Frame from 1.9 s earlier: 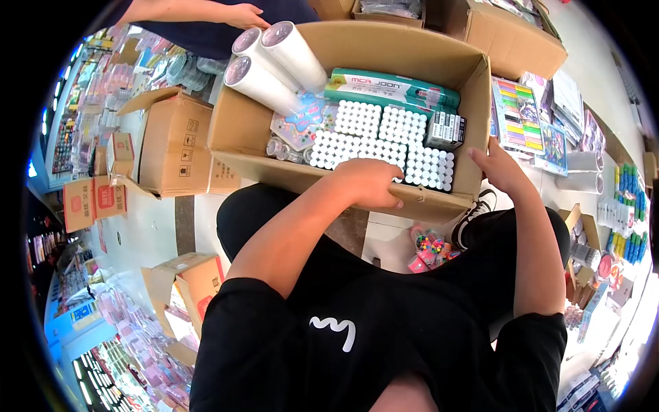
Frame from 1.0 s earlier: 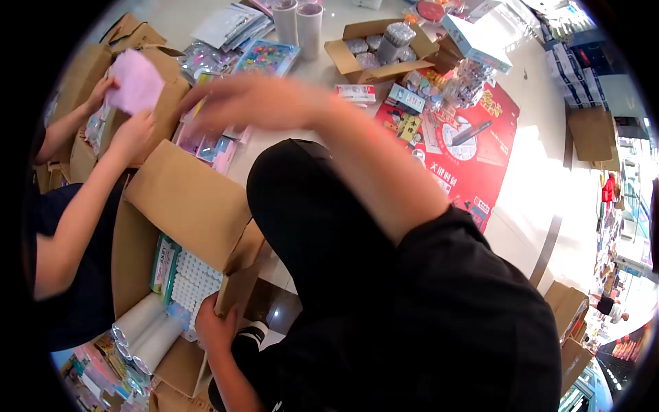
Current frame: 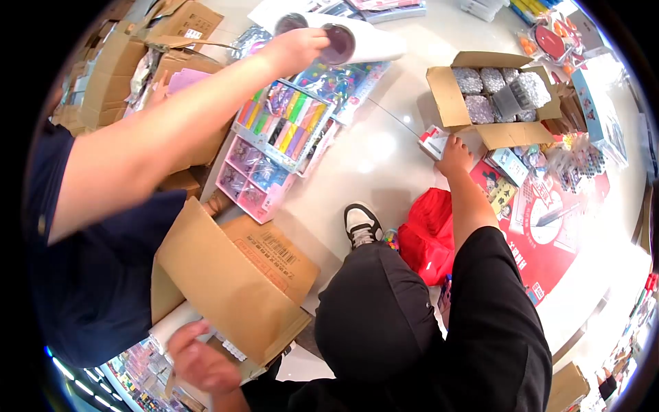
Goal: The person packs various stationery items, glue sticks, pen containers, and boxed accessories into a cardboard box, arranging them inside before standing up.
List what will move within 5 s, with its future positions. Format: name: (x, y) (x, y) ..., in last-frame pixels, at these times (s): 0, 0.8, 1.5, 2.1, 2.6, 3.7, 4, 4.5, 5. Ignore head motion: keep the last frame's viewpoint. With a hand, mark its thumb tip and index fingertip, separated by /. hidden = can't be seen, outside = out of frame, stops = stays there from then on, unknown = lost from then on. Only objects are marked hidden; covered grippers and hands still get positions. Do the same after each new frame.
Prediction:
pair of small red and white boxes: (436, 143) outside (225, 342) (250, 337) (250, 342) (218, 348) (220, 351) (224, 359) (225, 333)
left hand: (215, 385)/(191, 344) outside/(178, 404) (239, 345)/(216, 324) (258, 346)/(240, 322) (258, 350)/(245, 325) (229, 348)/(206, 336) (235, 345)/(211, 331) (231, 354)/(223, 346) (235, 331)/(221, 318)
right hand: (438, 165)/(452, 139) outside/(193, 396) (241, 349)/(221, 318) (181, 338)/(166, 315) (196, 346)/(182, 329) (237, 340)/(212, 325) (232, 348)/(212, 331) (204, 328)/(186, 302) (207, 319)/(186, 297)

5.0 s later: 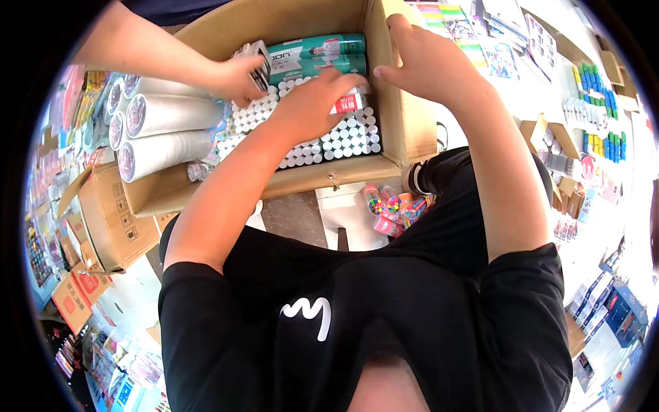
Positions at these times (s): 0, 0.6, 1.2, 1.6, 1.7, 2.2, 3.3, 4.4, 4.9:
pair of small red and white boxes: (348, 102) (300, 105) (301, 115) (341, 125) (342, 130) (204, 140) (204, 171) (205, 167) (208, 136)
large open cardboard box: (283, 108) (270, 110) (261, 107) (260, 116) (260, 118) (264, 119) (270, 131) (276, 103) (314, 83)
left hand: (340, 115)/(360, 86) (290, 121)/(293, 86) (297, 117)/(293, 77) (308, 140)/(316, 100) (304, 146)/(312, 108) (175, 173)/(164, 137) (169, 180)/(177, 167) (223, 175)/(213, 170) (440, 147)/(397, 89)
right hand: (384, 67)/(398, 32) (382, 57)/(396, 22) (379, 39)/(395, 14) (378, 38)/(390, 9) (379, 37)/(390, 9) (380, 36)/(390, 10) (379, 34)/(388, 9) (382, 42)/(395, 20) (447, 55)/(443, 69)

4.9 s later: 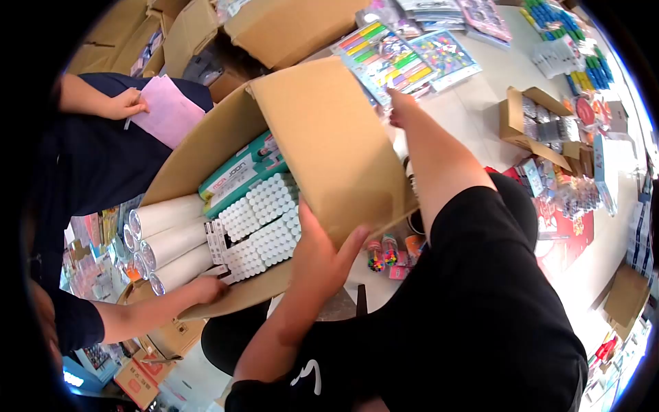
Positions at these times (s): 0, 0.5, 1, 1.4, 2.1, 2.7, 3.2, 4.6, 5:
light blue tray of colorful bars: (383, 62) (384, 62) (390, 68) (397, 57) (273, 166) (320, 93) (317, 89) (293, 89) (270, 107)
large open cardboard box: (263, 196) (253, 217) (263, 217) (254, 199) (266, 200) stops
left hand: (362, 231)/(308, 191) (331, 199)/(284, 160) (324, 198)/(278, 160) (329, 219)/(275, 182) (260, 311)/(241, 292) (261, 311)/(246, 295) (261, 311)/(246, 295) (265, 312)/(248, 285) (207, 282)/(213, 257)
right hand: (381, 87)/(388, 101) (387, 94)/(396, 105) (409, 97)/(406, 99) (435, 36)/(437, 42) (483, 244)/(455, 216) (427, 134)/(410, 124) (416, 127)/(395, 113) (378, 124)/(359, 114) (381, 138)/(365, 116)

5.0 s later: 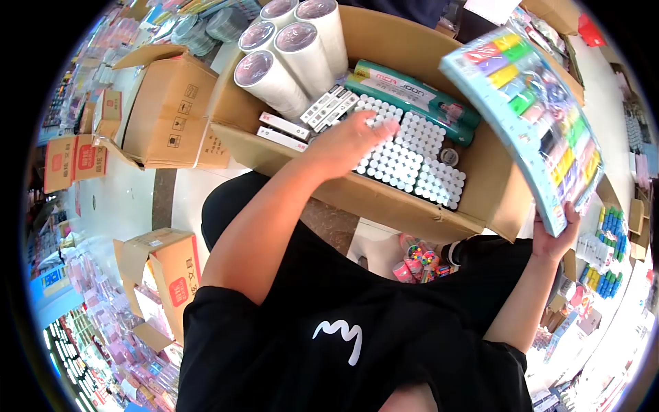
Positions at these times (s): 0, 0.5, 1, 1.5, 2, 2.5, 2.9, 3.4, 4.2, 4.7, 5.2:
light blue tray of colorful bars: (525, 118) (423, 104) (416, 104) (448, 112) stops
pink box of hair ties: (521, 163) (521, 163) (521, 163) (521, 163) (523, 156) (590, 137) (505, 143) (347, 114) (402, 52) (418, 77) (401, 70)
purple four-compartment accessory box: hidden hidden hidden (521, 128) (521, 128) (521, 128) (521, 128) (521, 128) (488, 119) (514, 113) (640, 195)
left hand: (389, 129)/(369, 117) (346, 96)/(342, 101) (380, 112)/(372, 87) (434, 138)/(441, 111) (435, 138)/(437, 110) (434, 137)/(439, 110) (378, 55)/(422, 90) (283, 108)/(295, 111) (380, 101)/(378, 112) (364, 94)/(370, 97) (310, 103)/(337, 98)
right hand: (570, 204)/(561, 186) (467, 146)/(471, 137) (502, 133)/(501, 119) (508, 167)/(502, 178) (517, 171)/(511, 169) (590, 176)/(579, 162) (542, 189)/(527, 182) (529, 157)/(529, 163) (490, 150)/(491, 160) (521, 151)/(527, 154) (651, 252)/(651, 240)

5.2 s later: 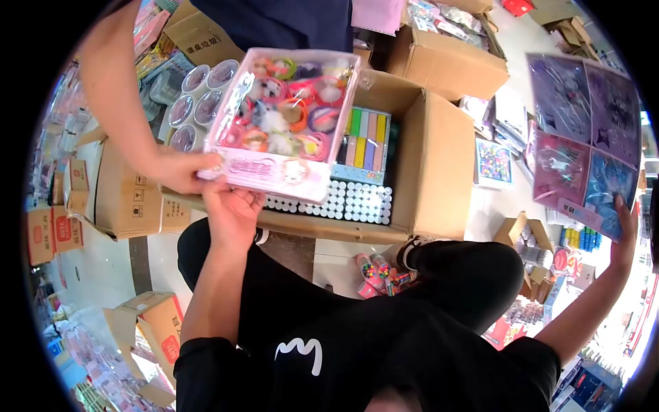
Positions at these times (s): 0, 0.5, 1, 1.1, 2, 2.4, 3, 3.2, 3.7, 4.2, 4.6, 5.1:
pink box of hair ties: (282, 122) (239, 121) (255, 119) (277, 128) (266, 136) (257, 151) (356, 126) (343, 122) (262, 127) stops
purple four-compartment accessory box: (584, 142) (342, 154) (378, 133) stops
blue boxes of colorful beads: (494, 163) (494, 163) (494, 163) (494, 163) (494, 163) (494, 163) (494, 163) (494, 163) (494, 163) (490, 162) (493, 152) (504, 146)
left hand: (217, 174)/(241, 161) (167, 197)/(190, 168) (210, 171)/(226, 161) (236, 165)/(246, 161) (213, 159)/(225, 149) (220, 156)/(230, 153) (355, 171)/(341, 160) (343, 173)/(320, 160) (433, 221)/(450, 182) (423, 220)/(441, 210) (426, 217)/(443, 208) (438, 205)/(440, 168)
right hand: (616, 195)/(615, 181) (370, 111)/(369, 105) (368, 128)/(375, 123) (405, 131)/(406, 119) (469, 147)/(471, 135) (466, 157)/(468, 145) (460, 155)/(462, 141) (473, 151)/(473, 145) (475, 172)/(469, 181) (480, 170)/(476, 184) (489, 159)/(482, 164) (519, 170)/(511, 166)

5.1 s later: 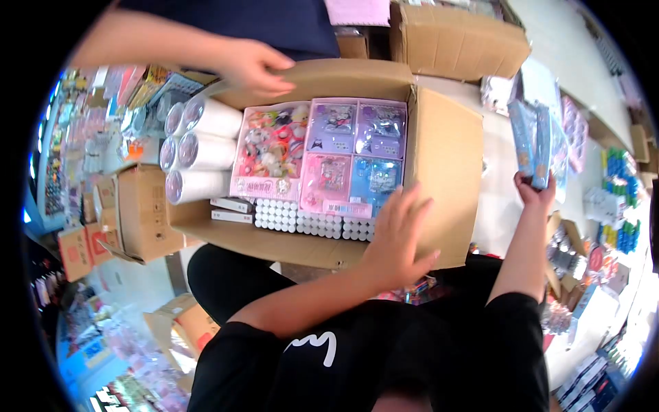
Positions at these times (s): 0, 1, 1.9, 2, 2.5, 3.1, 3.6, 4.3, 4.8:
blue boxes of colorful beads: (531, 142) (264, 241) (297, 160) (334, 131) (345, 208) stops
left hand: (430, 243)/(429, 201) (238, 230)/(256, 204) (221, 178)/(211, 163) (238, 183)/(224, 164) (330, 266)/(316, 249) (383, 290)/(381, 268) (373, 291)/(389, 270) (443, 314)/(446, 301) (518, 354)/(531, 324)
right hand: (550, 172)/(541, 165) (319, 257)/(332, 229) (349, 234)/(362, 200) (419, 247)/(422, 214) (412, 300)/(419, 277) (401, 289)/(390, 265) (403, 291)/(395, 274) (555, 349)/(552, 337) (541, 271)/(533, 267)

